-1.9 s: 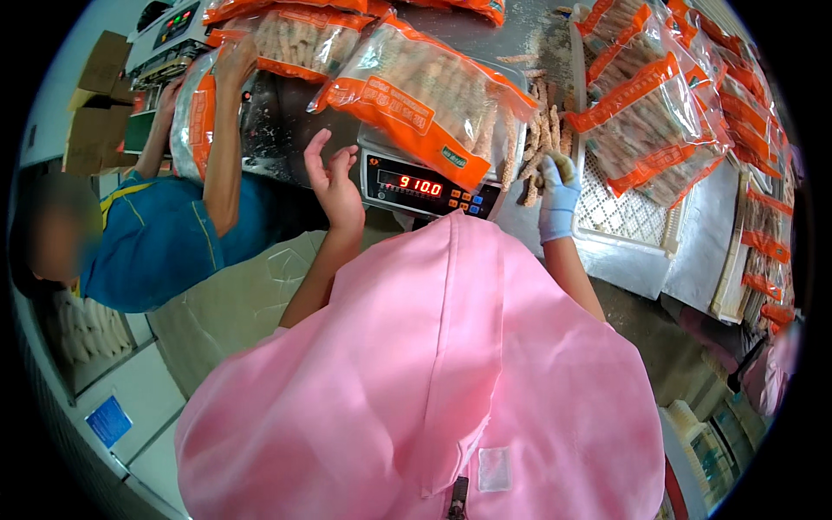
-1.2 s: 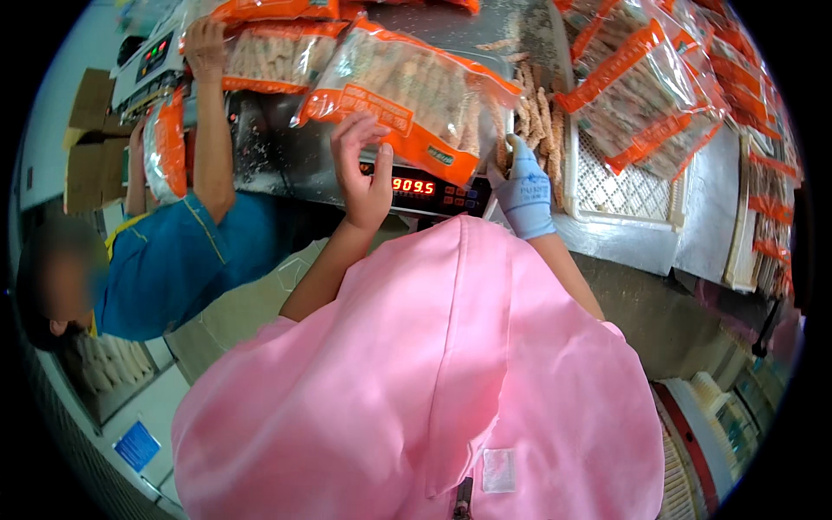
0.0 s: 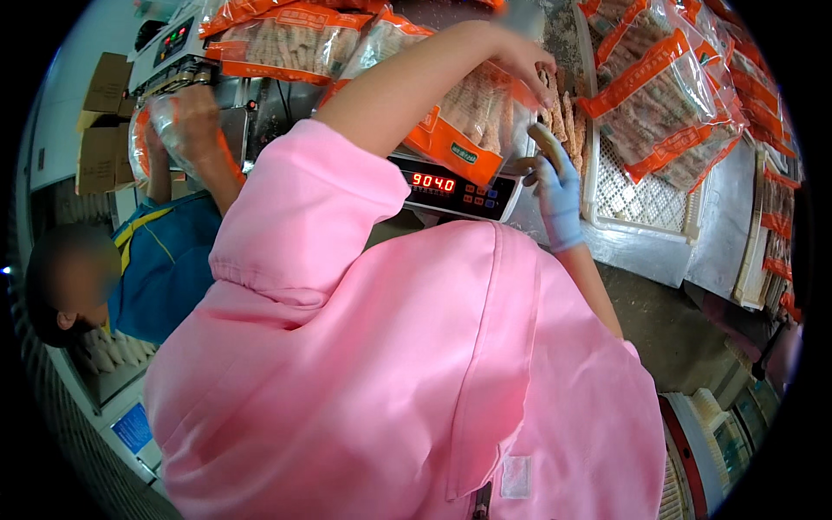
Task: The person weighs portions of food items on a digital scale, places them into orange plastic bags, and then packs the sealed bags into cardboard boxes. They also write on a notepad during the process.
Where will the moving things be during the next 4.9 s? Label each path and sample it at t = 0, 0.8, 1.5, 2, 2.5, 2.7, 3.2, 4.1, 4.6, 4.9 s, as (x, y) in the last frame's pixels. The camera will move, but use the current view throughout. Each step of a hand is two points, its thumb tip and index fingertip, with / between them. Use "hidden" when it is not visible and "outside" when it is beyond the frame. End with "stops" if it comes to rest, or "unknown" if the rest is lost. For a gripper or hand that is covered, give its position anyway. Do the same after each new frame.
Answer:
orange bag of food sticks: (449, 104) outside (329, 20) (144, 176) stops
orange bag of food sticks: (653, 108) (653, 108) (653, 104) (602, 64) (433, 103) stops
left hand: (548, 99)/(551, 72) (223, 7)/outside (306, 36)/(308, 34) (336, 170)/(307, 154) (329, 181)/(305, 166) (333, 186)/(307, 171) (344, 179)/(318, 162) (344, 173)/(320, 157) (339, 180)/(312, 164) (333, 179)/(304, 164)
right hand: (540, 160)/(538, 131) (540, 155)/(534, 128) (693, 80)/(698, 73) (672, 48)/(664, 42) (571, 97)/(562, 90) (578, 134)/(573, 120) (494, 121)/(505, 116) (558, 146)/(558, 126) (582, 118)/(594, 97) (559, 116)/(577, 100)

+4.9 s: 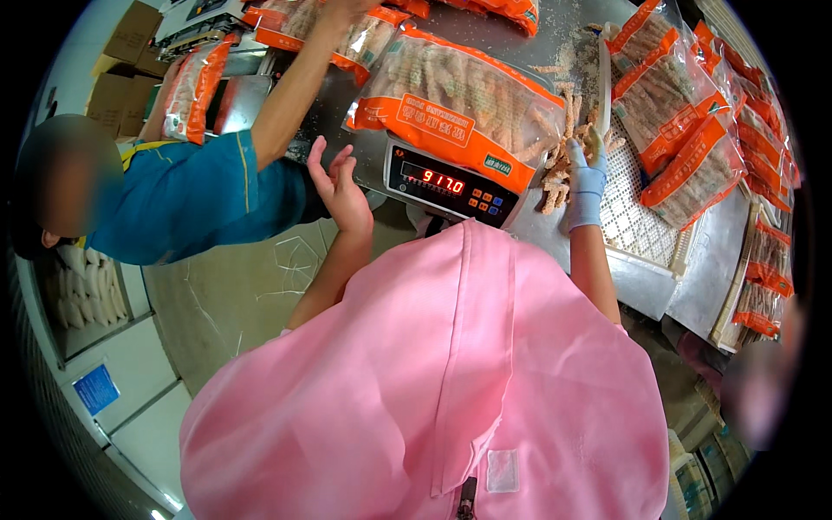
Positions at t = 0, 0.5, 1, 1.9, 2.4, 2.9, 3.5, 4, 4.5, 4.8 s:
orange bag of food sticks: (458, 107) (460, 106) (461, 106) (460, 97) (459, 105) (363, 3) (369, 20) stops
orange bag of food sticks: (695, 172) (695, 172) (695, 172) (695, 172) (695, 172) (695, 172) (691, 172) (547, 98) (474, 103) (474, 103)
left hand: (350, 158)/(325, 140) (411, 150)/(389, 119) (450, 173)/(444, 129) (432, 183)/(403, 125) (493, 201)/(497, 161) (282, 3)/outside (295, 45)/(299, 45) (308, 126)/(288, 118) (306, 157)/(291, 150) (320, 144)/(304, 136)
right hand: (571, 139)/(590, 127) (574, 127)/(571, 117) (584, 164)/(575, 145) (613, 186)/(593, 171) (603, 187)/(582, 175) (661, 201)/(645, 186) (720, 161)/(721, 169) (640, 76)/(628, 69) (608, 158)/(602, 150) (577, 133)/(577, 118)

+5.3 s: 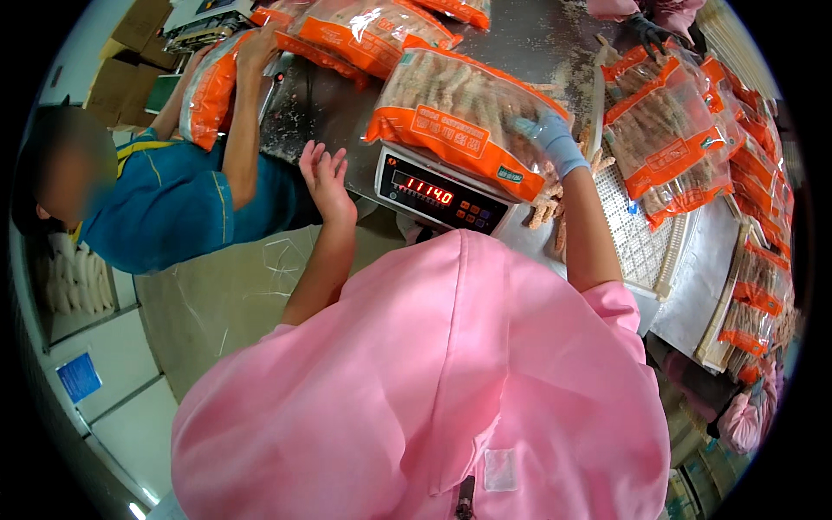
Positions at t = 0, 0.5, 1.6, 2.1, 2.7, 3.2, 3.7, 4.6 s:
orange bag of food sticks: (465, 117) (466, 118) (470, 120) (464, 108) (351, 26) (358, 35) stops
orange bag of food sticks: (689, 186) (689, 186) (689, 186) (689, 186) (689, 186) (653, 192) (630, 177) (466, 126)
left hand: (324, 155)/(312, 144) (335, 147)/(327, 134) (336, 149)/(317, 134) (506, 192)/(520, 167) (281, 26)/(288, 22) (288, 60)/(290, 60) (290, 141)/(276, 132) (301, 163)/(285, 151)
right hand: (508, 121)/(525, 105) (509, 126)/(522, 113) (572, 161)/(572, 149) (523, 152)/(517, 142) (547, 180)/(547, 163) (663, 191)/(697, 175) (674, 182)/(671, 186) (578, 162)/(570, 150)

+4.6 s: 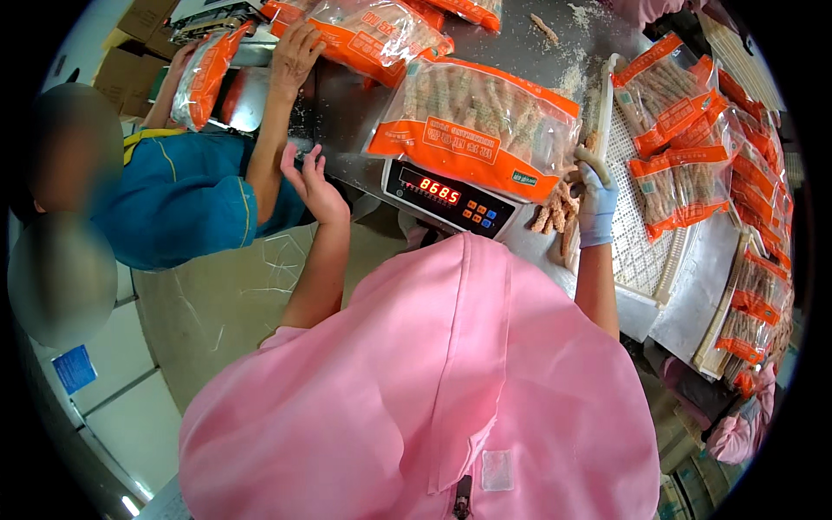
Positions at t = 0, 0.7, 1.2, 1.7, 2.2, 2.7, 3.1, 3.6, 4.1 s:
breaded food stick: hidden (576, 167) (578, 173) (536, 145) hidden hidden hidden hidden hidden
breaded food stick: hidden hidden hidden hidden hidden (606, 159) (621, 187) (614, 161) hidden
left hand: (308, 157)/(292, 145) (329, 152)/(315, 138) (343, 142)/(328, 125) (346, 146)/(327, 130) (337, 154)/(318, 138) (342, 149)/(325, 131) (351, 145)/(330, 126) (362, 142)/(348, 120) (373, 141)/(360, 116)
right hand: (586, 166)/(579, 154) (564, 201)/(572, 186) (578, 192)/(584, 178) (548, 147)/(554, 130) (564, 158)/(562, 143) (595, 163)/(595, 163) (654, 196)/(652, 189) (622, 173)/(624, 170) (549, 206)/(553, 188)

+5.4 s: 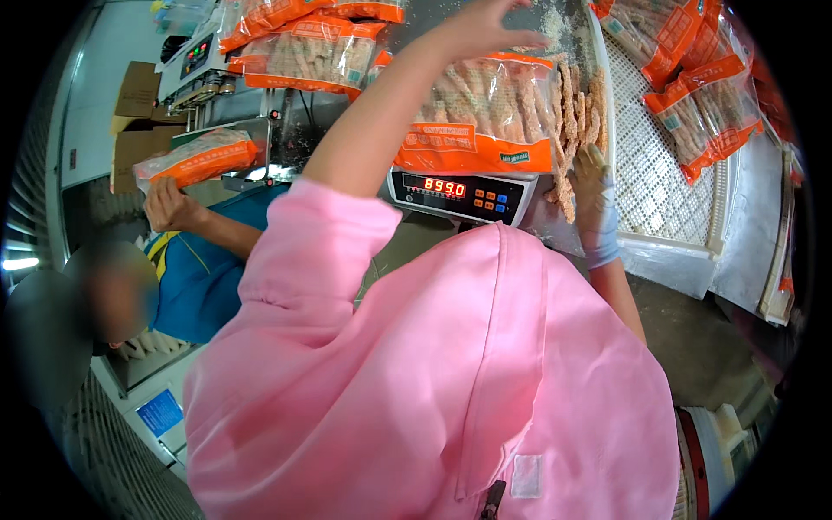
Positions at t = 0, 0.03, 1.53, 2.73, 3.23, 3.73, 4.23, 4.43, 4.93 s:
orange bag of food sticks: (474, 114) (474, 114) (295, 133) (320, 57) hidden hidden hidden hidden hidden
left hand: (539, 47)/(526, 1) (550, 54)/(538, 10) (169, 128)/(176, 117) (377, 225)/(357, 213) (416, 355)/(419, 352) (369, 368)/(372, 364) (317, 334)/(320, 332) (292, 321)/(295, 319) (193, 232)/(200, 224)
right hand: (610, 167)/(587, 144) (605, 164)/(582, 139) (341, 117)/(317, 104) (455, 248)/(449, 236) (428, 281)/(425, 271) (351, 324)/(350, 319) (309, 288)/(311, 283) (290, 273)/(293, 268) (195, 225)/(194, 221)

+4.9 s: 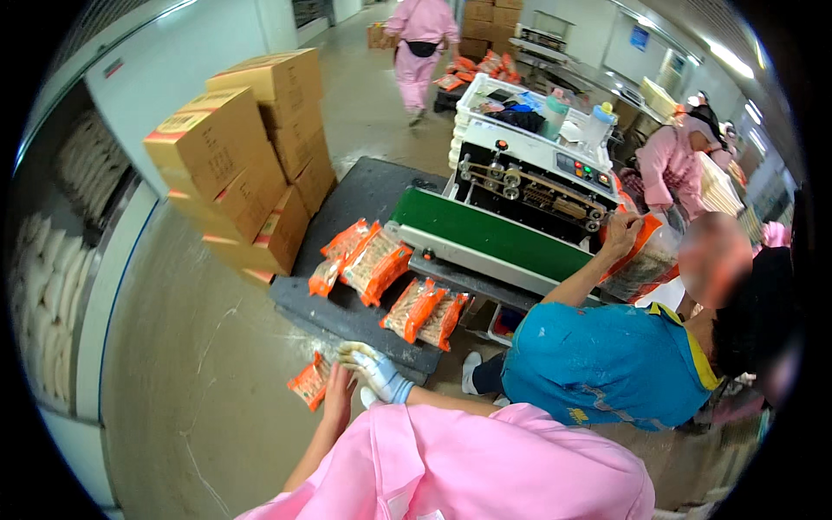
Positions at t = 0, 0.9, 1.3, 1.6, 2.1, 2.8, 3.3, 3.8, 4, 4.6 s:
white notepad: hidden (572, 126) (572, 126) (572, 126) (575, 128) (492, 125) (388, 243) (417, 364) (399, 396) (188, 304)
pen: hidden hidden hidden (565, 126) (566, 125) (550, 122) (474, 294) (456, 438) (426, 466) (222, 351)
left hand: (339, 366)/(345, 358) (218, 212)/(236, 209) (306, 250)/(324, 256) (334, 235)/(350, 243) (340, 244)/(354, 255) (406, 199)/(411, 177) (361, 249)/(359, 258) (382, 343)/(378, 355) (374, 377)/(372, 377) (176, 337)/(184, 339)
right hand: (355, 357)/(344, 348) (471, 117)/(473, 115) (553, 134)/(571, 126) (541, 127)/(554, 119) (559, 136)/(560, 131) (534, 132)/(544, 134) (460, 261)/(451, 260) (457, 405)/(459, 400) (425, 428)/(432, 432) (228, 330)/(230, 335)

